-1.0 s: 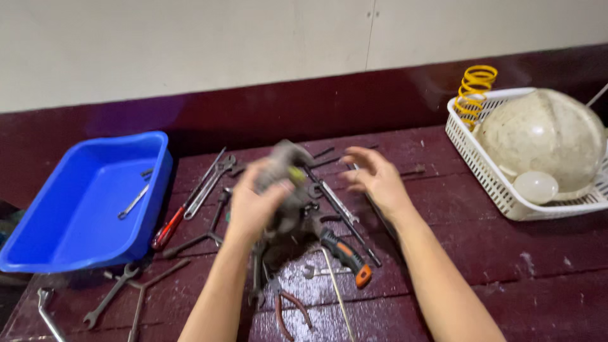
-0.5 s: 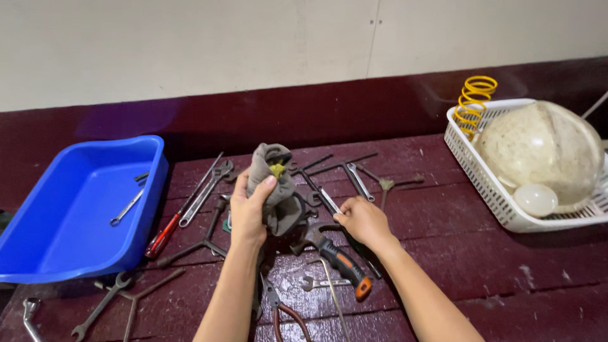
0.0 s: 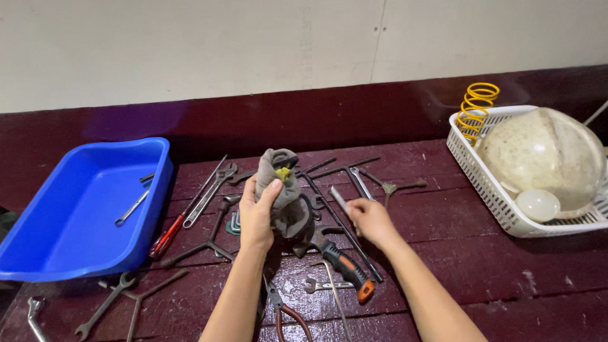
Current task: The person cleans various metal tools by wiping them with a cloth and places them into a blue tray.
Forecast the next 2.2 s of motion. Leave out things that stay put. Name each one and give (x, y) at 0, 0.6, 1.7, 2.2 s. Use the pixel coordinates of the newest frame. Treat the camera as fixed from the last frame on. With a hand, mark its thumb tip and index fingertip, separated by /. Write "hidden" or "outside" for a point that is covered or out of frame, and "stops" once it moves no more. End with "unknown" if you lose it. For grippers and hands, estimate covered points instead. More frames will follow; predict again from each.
grey cloth: (283, 190) (339, 201) (299, 185) (305, 219)
silver combination wrench: (343, 204) (336, 197) (330, 211) (337, 204)
left hand: (276, 183)/(272, 171) (331, 223)/(336, 190) (296, 199)/(303, 174) (312, 207)/(312, 197)
right hand: (347, 209)/(344, 207) (353, 218)/(342, 204) (346, 229)/(332, 211) (366, 213)/(363, 186)

